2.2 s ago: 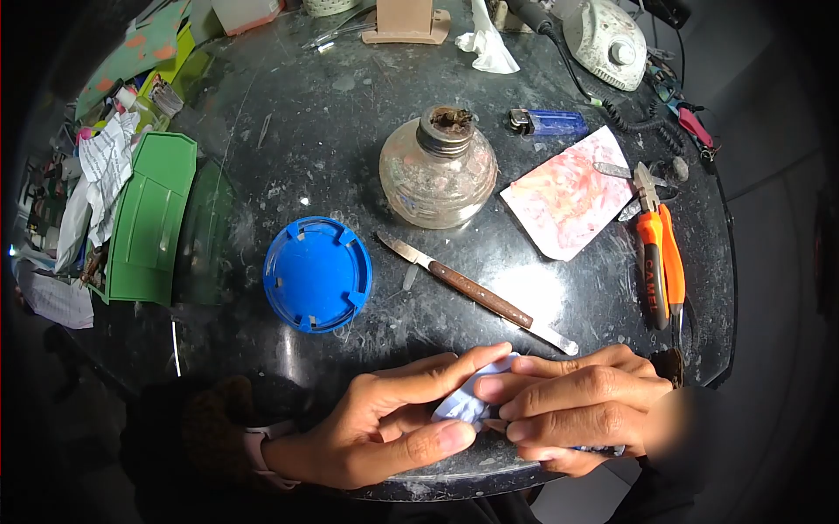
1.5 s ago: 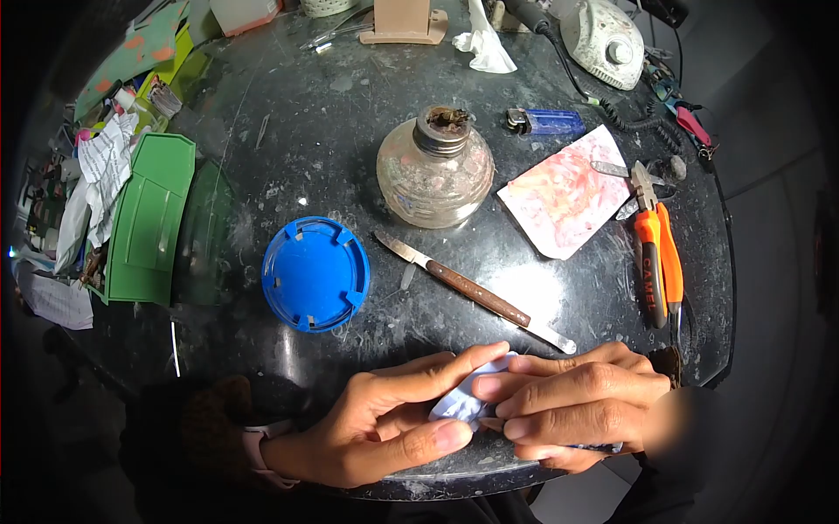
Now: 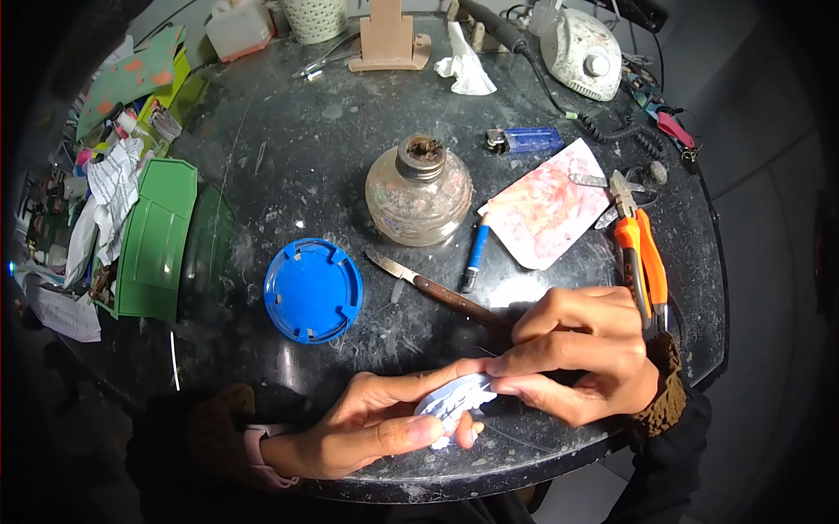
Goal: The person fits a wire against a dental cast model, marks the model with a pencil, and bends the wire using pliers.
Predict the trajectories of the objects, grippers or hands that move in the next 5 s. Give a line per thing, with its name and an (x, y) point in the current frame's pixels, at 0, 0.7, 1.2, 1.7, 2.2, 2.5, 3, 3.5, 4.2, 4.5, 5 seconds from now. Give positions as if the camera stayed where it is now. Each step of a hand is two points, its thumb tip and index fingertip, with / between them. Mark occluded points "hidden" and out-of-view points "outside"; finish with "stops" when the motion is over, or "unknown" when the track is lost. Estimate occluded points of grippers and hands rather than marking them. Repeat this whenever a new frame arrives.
thin metal wire: (486, 352) (525, 397) (484, 433) (437, 379) (438, 386) (443, 387) (481, 501) outside outside outside outside
orange-handled pliers: (636, 242) (636, 242) (636, 242) (636, 237) (709, 242) (699, 264) (699, 274) stops
steel pliers with dark handles: (611, 212) (611, 212) (611, 212) (611, 212) (611, 212) (611, 212) (621, 205) (760, 296) outside outside outside
left hand: (429, 430)/(474, 364) (429, 402)/(469, 355) (433, 425)/(440, 416) (412, 376)/(417, 365) (415, 380)/(421, 369) (421, 379)/(428, 368) (452, 492)/(454, 482) outside outside outside outside
right hand: (510, 385)/(509, 367) (542, 430)/(568, 428) (528, 431)/(575, 441) (642, 299)/(669, 292) (705, 283)/(725, 274) (703, 297)/(716, 289) (644, 220)/(645, 213) (760, 326)/(740, 318) outside outside outside

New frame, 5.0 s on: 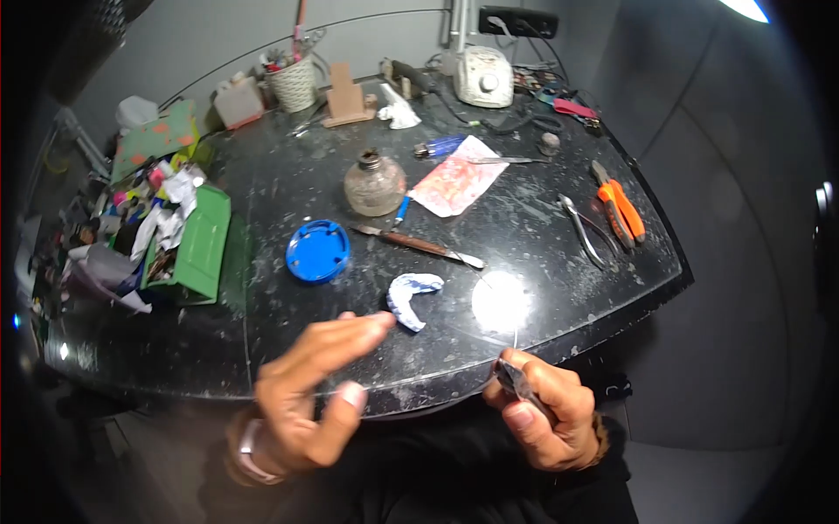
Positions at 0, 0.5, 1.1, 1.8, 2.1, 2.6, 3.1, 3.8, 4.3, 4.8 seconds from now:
thin metal wire: (515, 339) (466, 398) (461, 361) (408, 143) (419, 104) (415, 124) (451, 140) (422, 134) (416, 202) (400, 200)
steel pliers with dark handles: (519, 386) (486, 451) (485, 420) (441, 166) (446, 142) (445, 161) (462, 174) (469, 185) (458, 204) (520, 196)
left hand: (355, 385)/(376, 328) (420, 452)/(413, 419) (417, 417)/(424, 395) (395, 161)/(402, 154) (405, 134)/(410, 131) (405, 159)/(406, 153) (424, 168)/(424, 152) (426, 181)/(428, 167) (397, 217)/(398, 196) (432, 236)/(427, 214)
right hand: (488, 410)/(513, 412) (455, 449)/(473, 445) (475, 426)/(472, 418) (435, 196)/(468, 210) (437, 172)/(453, 183) (441, 191)/(460, 199) (440, 204)/(451, 203) (445, 221)/(452, 231) (471, 236)/(485, 237) (549, 214)/(558, 233)

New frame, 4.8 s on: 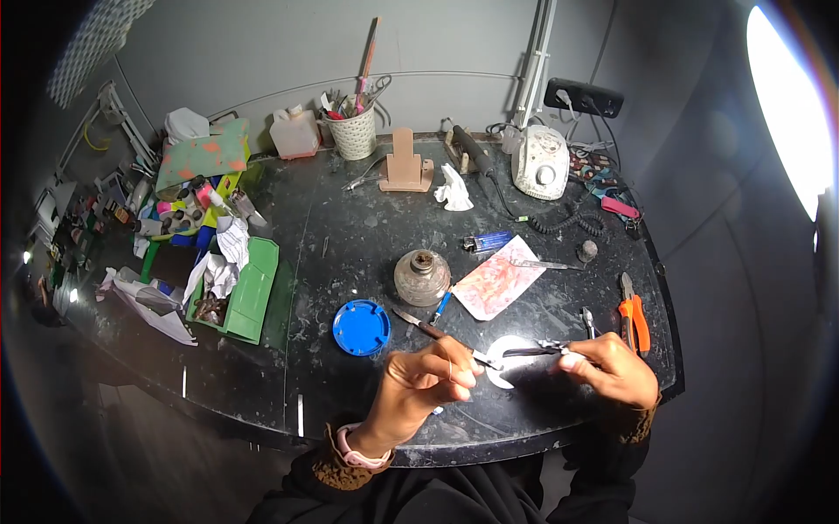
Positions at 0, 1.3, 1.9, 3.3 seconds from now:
thin metal wire: (450, 367) (483, 424) (489, 454) hidden
steel pliers with dark handles: (543, 350) (522, 333) stops
left hand: (467, 400)/(467, 385) (459, 443)/(466, 419) (453, 445)/(477, 446) (571, 377)/(564, 361)
right hand: (562, 363)/(566, 371) (498, 429)/(503, 420) (498, 450)/(504, 446) (575, 365)/(583, 352)

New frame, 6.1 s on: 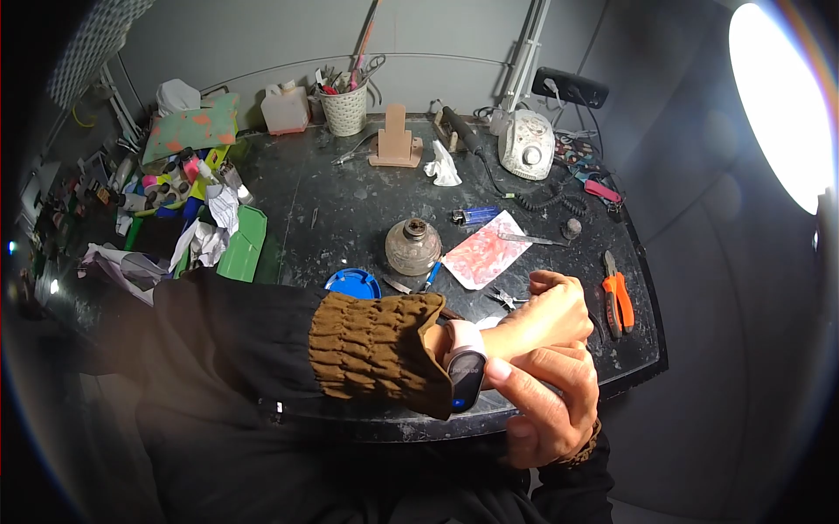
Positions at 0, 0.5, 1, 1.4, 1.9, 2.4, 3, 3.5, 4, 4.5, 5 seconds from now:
pale blue dental cast: hidden hidden hidden hidden (461, 387) (431, 352) (472, 328) (455, 321) (447, 327) (446, 334) (443, 342)
thin metal wire: hidden hidden hidden hidden hidden (527, 346) (501, 318) (482, 305) (467, 330) (471, 336) (469, 343)
right hand: (493, 405)/(477, 370) (467, 420)/(450, 432) (577, 392)/(606, 382) (566, 335)/(563, 319) (532, 363)/(532, 357) (543, 334)/(538, 326) (515, 325)/(512, 309) (491, 322)/(491, 301) (475, 333)/(472, 316) (481, 336)/(475, 316) (484, 339)/(478, 321)

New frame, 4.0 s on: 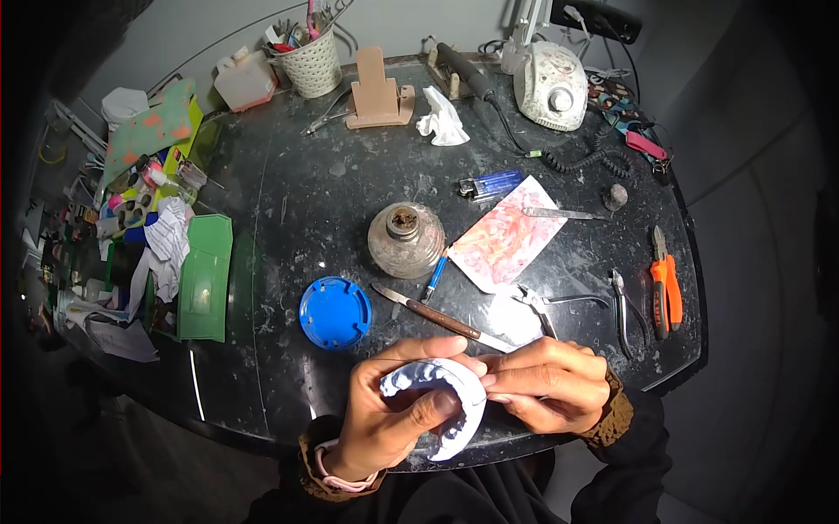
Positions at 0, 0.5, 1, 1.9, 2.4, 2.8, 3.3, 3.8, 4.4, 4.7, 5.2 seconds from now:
pale blue dental cast: (448, 390) (447, 403) (442, 416) (444, 438) (444, 439) (442, 440) (448, 446) (452, 447) (456, 449) (447, 463) (390, 465)
thin metal wire: (477, 397) (480, 412) (477, 424) (481, 438) (483, 440) (483, 440) (491, 442) (490, 451) (495, 451) (487, 470) (465, 491)
left hand: (446, 400)/(455, 341) (447, 418)/(456, 355) (448, 438)/(459, 375) (454, 465)/(460, 407) (454, 468)/(433, 417) (459, 475)/(424, 426) (453, 466)/(435, 433) (478, 469)/(458, 437) (474, 472)/(457, 443) (450, 491)/(437, 458) (375, 479)/(367, 452)
right hand: (489, 395)/(484, 380) (497, 402)/(487, 388) (501, 408)/(492, 399) (497, 415)/(493, 408) (500, 418)/(495, 414) (501, 417)/(496, 413) (503, 431)/(506, 415) (520, 444)/(505, 435) (523, 438)/(520, 420) (595, 258)/(593, 233) (502, 296)/(475, 278)

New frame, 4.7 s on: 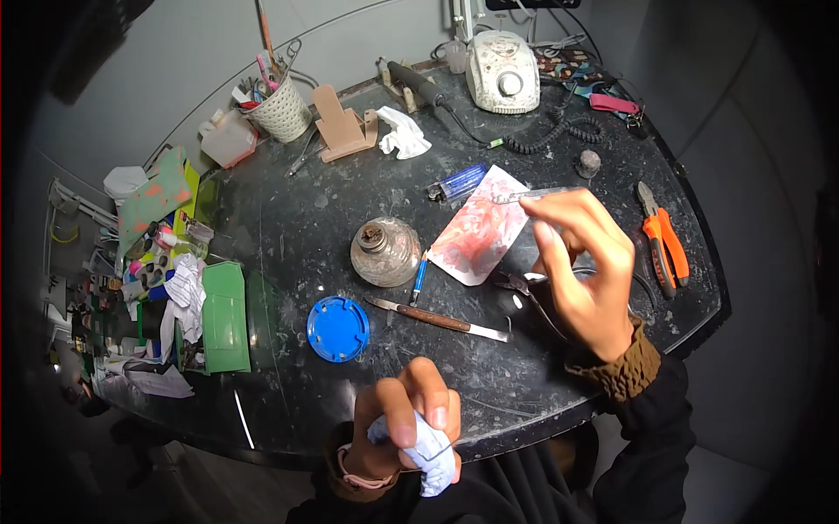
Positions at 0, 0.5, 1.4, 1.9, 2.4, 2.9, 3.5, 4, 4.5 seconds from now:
pale blue dental cast: (425, 447) (367, 456) (353, 501) (383, 470) (392, 492) (390, 493) (389, 491) (380, 491) (371, 489)
short blue pencil: (418, 279) (418, 279) (431, 290) (556, 438) (481, 503) (475, 513) (476, 510) (464, 511) (458, 502)
thin metal wire: (444, 448) (423, 468) (384, 500) (401, 492) (415, 484) (419, 473) (417, 472) (409, 471) (395, 474)
left hand: (407, 467)/(396, 436) (348, 457)/(343, 435) (346, 513)/(346, 494) (398, 481)/(370, 468) (390, 507)/(366, 498) (381, 515)/(375, 505) (383, 514)/(373, 506) (360, 509)/(361, 501) (358, 510)/(331, 488)
right hand: (544, 230)/(531, 206) (475, 285)/(443, 274) (465, 288)/(442, 276) (522, 447)/(555, 426) (450, 510)/(467, 498) (444, 519)/(452, 512) (440, 514)/(451, 507) (422, 515)/(439, 509) (433, 523)/(455, 510)

